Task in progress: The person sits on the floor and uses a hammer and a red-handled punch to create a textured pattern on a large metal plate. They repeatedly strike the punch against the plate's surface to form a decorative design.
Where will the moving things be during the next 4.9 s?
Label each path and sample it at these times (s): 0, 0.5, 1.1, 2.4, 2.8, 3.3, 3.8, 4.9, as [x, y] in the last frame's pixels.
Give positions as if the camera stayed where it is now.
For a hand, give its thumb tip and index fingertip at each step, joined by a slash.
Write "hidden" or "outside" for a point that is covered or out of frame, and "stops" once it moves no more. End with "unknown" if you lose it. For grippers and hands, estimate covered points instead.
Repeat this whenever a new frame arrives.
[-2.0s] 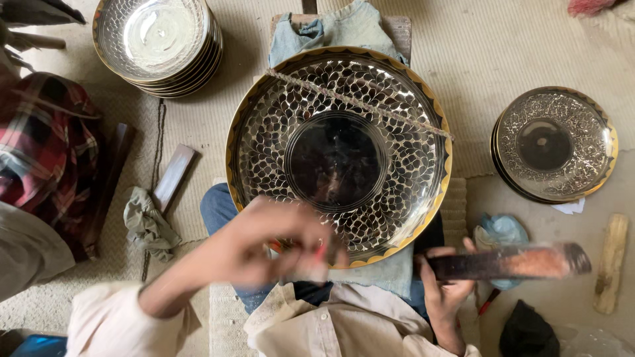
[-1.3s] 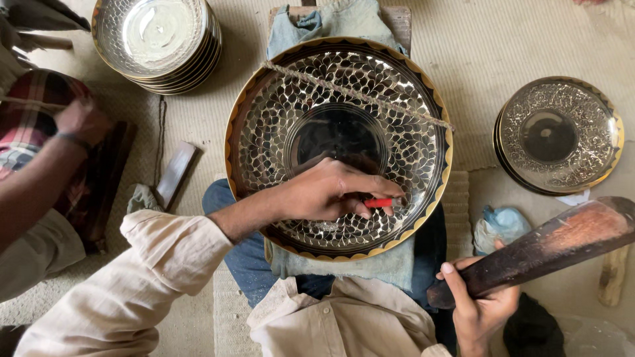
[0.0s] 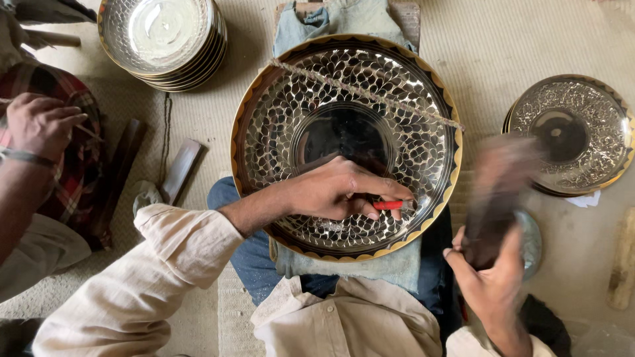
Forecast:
dark wooden mallet stick: [496, 203] [439, 208] [446, 215] [480, 212] [529, 238] [468, 213] [432, 217] [477, 220]
red-handled metal punch: [389, 205] [390, 206] [391, 208] [367, 191] [368, 205] [370, 206] [369, 207] [368, 213]
left hand: [374, 214]/[413, 196] [378, 216]/[415, 195] [374, 215]/[417, 196] [361, 210]/[383, 177] [358, 215]/[391, 194] [356, 213]/[391, 197] [353, 215]/[389, 203] [354, 220]/[391, 206]
right hand: [454, 250]/[483, 208] [457, 247]/[488, 211] [462, 248]/[484, 208] [432, 250]/[465, 232] [462, 257]/[520, 244] [441, 262]/[466, 221] [446, 259]/[476, 222] [448, 258]/[477, 221]

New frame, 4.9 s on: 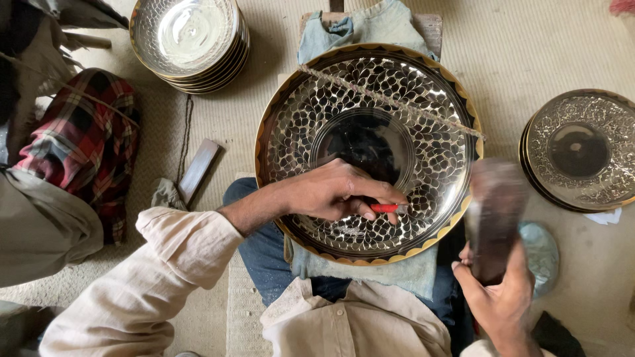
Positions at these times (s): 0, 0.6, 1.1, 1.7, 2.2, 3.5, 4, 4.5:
dark wooden mallet stick: [494, 222] [471, 231] [472, 236] [502, 238] [456, 236] [497, 225] [495, 208] [474, 193]
red-handled metal punch: [384, 208] [385, 209] [381, 211] [391, 219] [392, 223] [394, 213] stops
left hand: [369, 215]/[407, 201] [352, 209]/[404, 201] [349, 208]/[403, 204] [389, 240]/[408, 201] [383, 237]/[409, 209] [390, 230]/[404, 197] [396, 226]/[399, 189] [398, 222]/[404, 187]
right hand: [462, 260]/[494, 222] [465, 267]/[486, 228] [466, 266]/[493, 230] [452, 266]/[477, 254] [469, 281]/[494, 233] [470, 266]/[506, 227] [478, 257]/[510, 210] [501, 237]/[524, 176]

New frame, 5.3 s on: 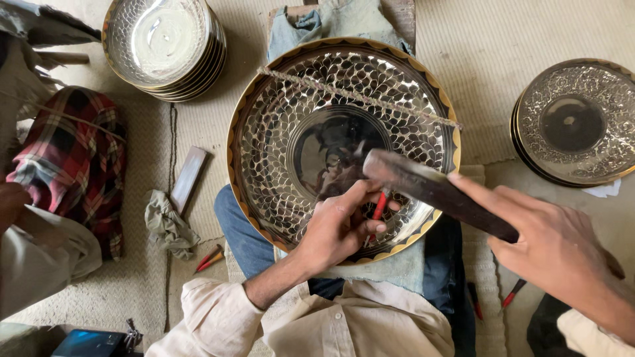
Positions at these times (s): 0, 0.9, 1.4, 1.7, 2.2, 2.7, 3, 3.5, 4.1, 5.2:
dark wooden mallet stick: [440, 195] [444, 187] [473, 166] [459, 179] [440, 197] [453, 183] [438, 193] [463, 177] [443, 201] [442, 199]
right hand: [488, 236]/[479, 160] [490, 232]/[480, 155] [485, 235]/[489, 150] [488, 241]/[464, 172] [489, 241]/[476, 166] [494, 230]/[491, 158] [487, 239]/[473, 163] [485, 243]/[478, 159] [487, 243]/[480, 171] [490, 243]/[481, 168]

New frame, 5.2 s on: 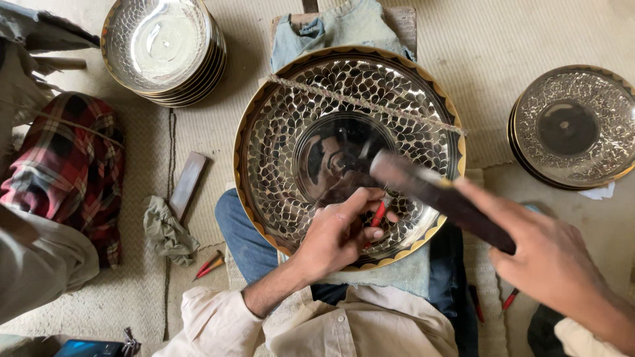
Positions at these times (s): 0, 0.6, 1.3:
right hand: [491, 244]/[482, 170] [492, 251]/[469, 184] [494, 253]/[481, 176]

